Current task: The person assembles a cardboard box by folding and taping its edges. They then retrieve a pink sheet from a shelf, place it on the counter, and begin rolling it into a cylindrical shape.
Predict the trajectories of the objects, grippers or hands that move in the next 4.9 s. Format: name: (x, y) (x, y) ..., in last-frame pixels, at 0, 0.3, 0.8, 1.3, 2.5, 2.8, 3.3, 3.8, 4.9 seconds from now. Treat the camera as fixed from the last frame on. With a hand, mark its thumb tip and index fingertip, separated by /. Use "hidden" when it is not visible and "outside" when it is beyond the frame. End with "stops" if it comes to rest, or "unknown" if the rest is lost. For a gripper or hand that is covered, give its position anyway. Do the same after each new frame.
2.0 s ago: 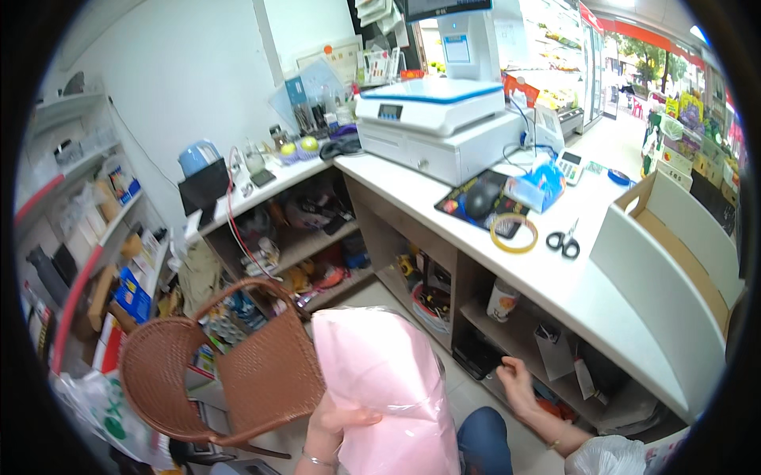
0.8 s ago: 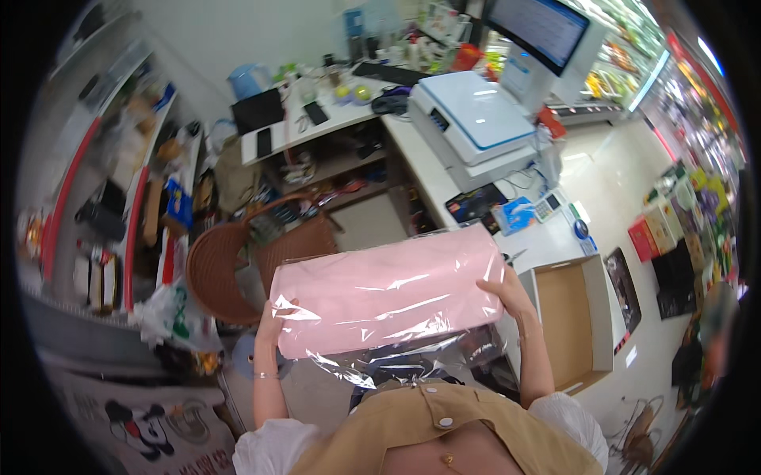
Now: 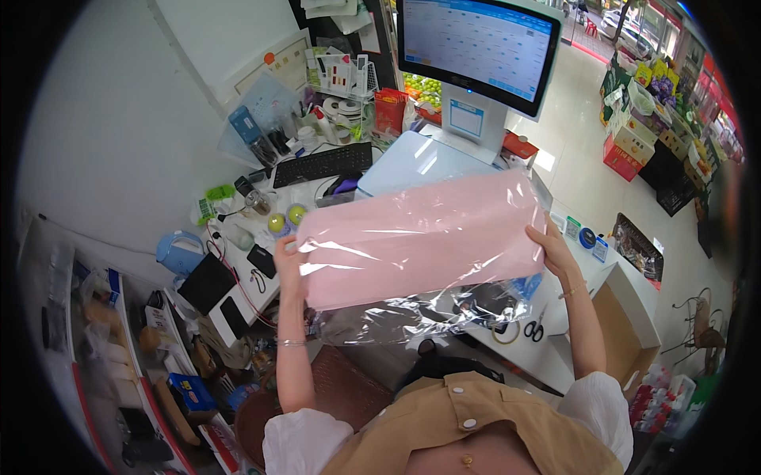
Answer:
plastic-wrapped pack of pink sheets: (421, 243) (439, 218) (396, 258) (415, 231) (439, 205) stops
silver metal tube: hidden hidden hidden hidden hidden (387, 301) (367, 305) (364, 323) (560, 273)
wooden counter drawer: hidden hidden hidden hidden (402, 305) (378, 297) (376, 299) (376, 299) (404, 296)
left hand: (309, 239)/(301, 236) (340, 180)/(338, 184) (287, 263)/(290, 253) (439, 308)/(432, 292) (424, 319)/(436, 314) (381, 333)/(378, 329) (370, 303)/(360, 304) (347, 319)/(364, 315) (408, 290)/(419, 291)
right hand: (530, 228)/(528, 207) (539, 220)/(538, 205) (497, 202)/(492, 189) (415, 148)/(413, 148) (521, 466)/(520, 462) (525, 470)/(526, 471) (508, 455)/(493, 452) (405, 366)/(388, 334) (534, 250)/(532, 253)

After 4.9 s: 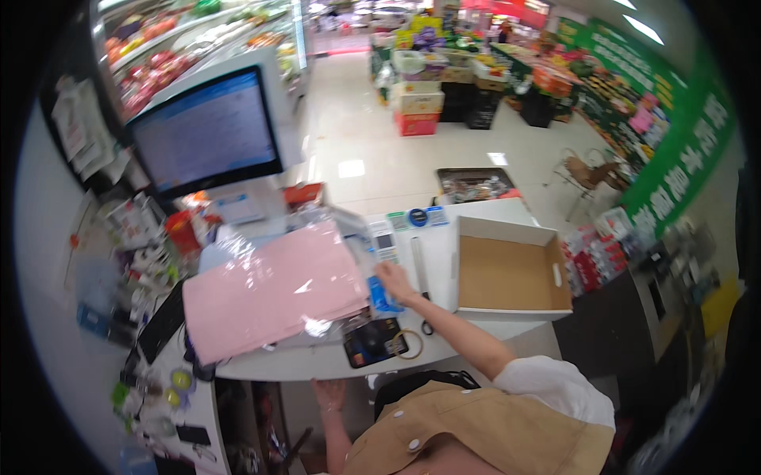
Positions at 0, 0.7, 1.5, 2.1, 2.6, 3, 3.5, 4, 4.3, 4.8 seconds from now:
single pink paper sheet: hidden hidden hidden hidden hidden hidden (304, 284) (300, 284) (380, 258) (512, 233)
left hand: (315, 373)/(324, 366) (298, 382)/(285, 379) (374, 302)/(367, 299) (374, 306)/(361, 294) (371, 305)/(359, 297) (322, 297)/(315, 283) (337, 296)/(336, 283) (380, 283)/(372, 271) (388, 295)/(381, 284) (510, 268)/(510, 223)
right hand: (382, 266)/(383, 270) (361, 265)/(366, 267) (370, 278)/(369, 283) (367, 292)/(365, 298) (362, 297)/(364, 292) (360, 288)/(359, 296) (363, 280)/(366, 287) (372, 257)/(375, 263) (472, 234)/(467, 237) (580, 257)/(571, 244)

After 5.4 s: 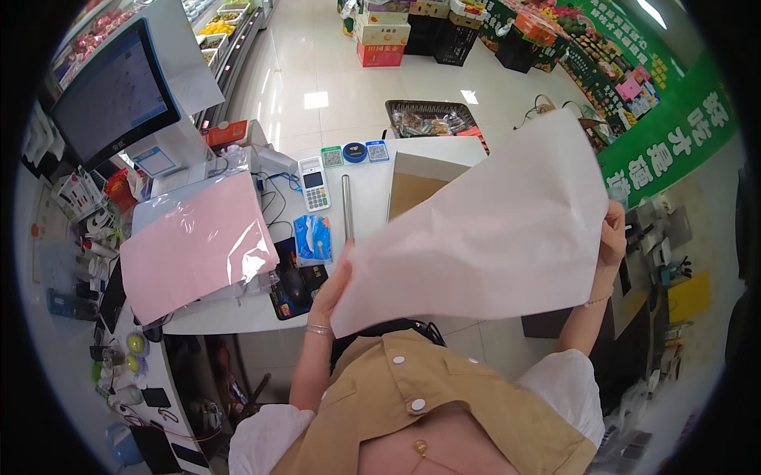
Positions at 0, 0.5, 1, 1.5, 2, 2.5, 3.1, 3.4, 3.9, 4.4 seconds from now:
single pink paper sheet: (482, 237) (312, 297) (318, 313) (341, 280) (317, 303) (288, 329) (269, 345) (296, 320) (285, 321) (297, 328)
silver metal tube: (348, 214) (348, 214) (348, 214) (348, 214) (348, 214) (348, 214) (348, 214) (350, 210) (343, 189) (358, 281)
left hand: (345, 259)/(350, 243) (196, 362)/(165, 351) (304, 340)/(248, 297) (284, 347)/(260, 335) (251, 382)/(238, 371) (233, 412)/(220, 402) (298, 346)/(281, 327) (292, 345)/(290, 338) (271, 323)/(277, 326) (268, 321)/(262, 331)
right hand: (604, 225)/(586, 208) (435, 260)/(424, 254) (356, 291)/(357, 289) (419, 219)/(407, 198) (397, 226)/(394, 214) (349, 253)/(335, 242) (306, 321)/(297, 317) (351, 221)/(354, 213) (381, 202)/(359, 176) (396, 276)/(369, 263)

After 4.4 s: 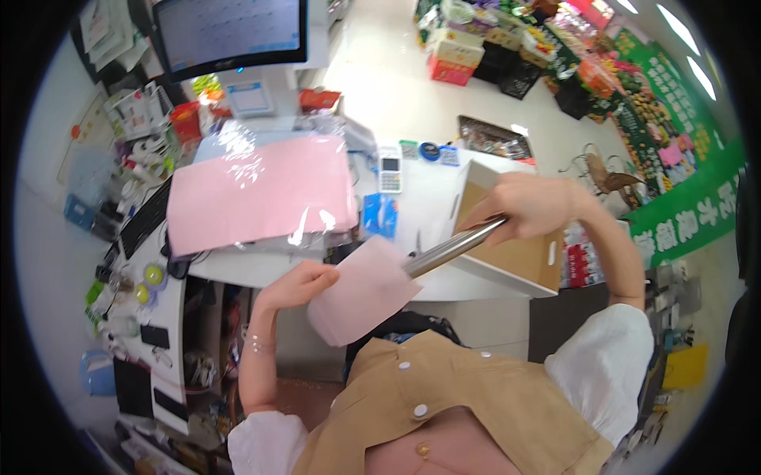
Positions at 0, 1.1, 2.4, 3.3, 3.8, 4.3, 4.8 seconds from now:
single pink paper sheet: (363, 291) (427, 304) (448, 324) (404, 338) (376, 321) (368, 339) (365, 324)
silver metal tube: (452, 248) (489, 270) (524, 301) (469, 313) (466, 307) (472, 312) (468, 319)
left hand: (337, 277)/(323, 288) (435, 280)/(433, 258) (472, 318)/(450, 308) (450, 317)/(425, 314) (442, 311)/(426, 312) (445, 308)/(429, 308) (438, 325)/(415, 322)
right hand: (490, 247)/(467, 233) (488, 275)/(461, 262) (508, 306)/(474, 280) (445, 317)/(449, 296) (451, 297)/(450, 289) (441, 312)/(432, 291) (445, 320)/(452, 300)

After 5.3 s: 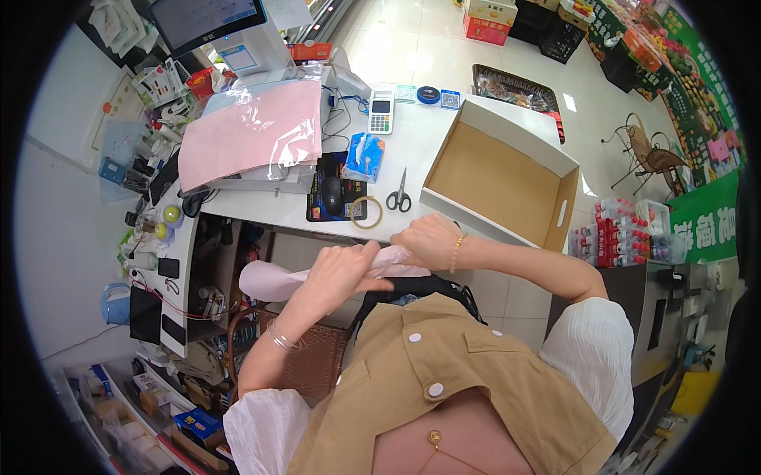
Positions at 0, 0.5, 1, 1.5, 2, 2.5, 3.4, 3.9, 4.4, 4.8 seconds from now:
single pink paper sheet: (327, 271) (314, 281) (337, 263) (322, 286) (329, 286) (385, 264) (394, 260) (409, 251) (412, 252) (422, 244)
silver metal tube: (386, 256) (384, 254) (388, 255) (393, 263) (394, 269) (398, 264) (392, 264) (387, 260) (407, 257) (420, 249)
left hand: (383, 275)/(364, 258) (374, 269)/(353, 257) (382, 270)/(362, 255) (393, 273)/(380, 261) (392, 275)/(376, 267) (390, 276)/(380, 263) (372, 280)/(361, 268) (379, 277)/(374, 245) (385, 276)/(389, 254) (409, 260)/(410, 228)
right hand: (400, 260)/(409, 247) (405, 266)/(419, 247) (402, 273)/(414, 256) (397, 285)/(403, 256) (402, 283)/(412, 264) (405, 281)/(419, 258) (414, 280)/(423, 248) (419, 273)/(428, 236) (423, 276)/(426, 235) (420, 259)/(424, 225)

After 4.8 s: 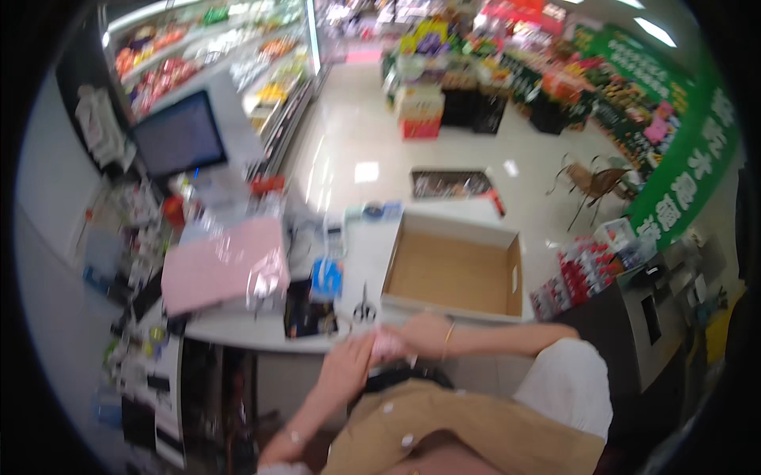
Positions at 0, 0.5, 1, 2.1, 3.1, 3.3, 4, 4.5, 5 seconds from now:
single pink paper sheet: (388, 346) (371, 356) (362, 373) (319, 347) (326, 389) (329, 349) (340, 346) (344, 329) (354, 337)
silver metal tube: (385, 349) (348, 368) (336, 384) (360, 282) stops
left hand: (379, 360)/(374, 335) (343, 404)/(341, 331) (371, 388)/(360, 350) (310, 362)/(304, 345) (319, 378)/(320, 359) (325, 352)/(329, 346) (344, 354)/(344, 342) (309, 343)/(315, 340) (323, 345)/(329, 356)
right hand: (390, 358)/(388, 329) (384, 378)/(387, 347) (374, 388)/(367, 358) (362, 289)/(365, 284) (337, 370)/(310, 346) (340, 348)/(328, 335) (343, 343)/(332, 327) (355, 330)/(345, 317) (364, 344)/(355, 332)

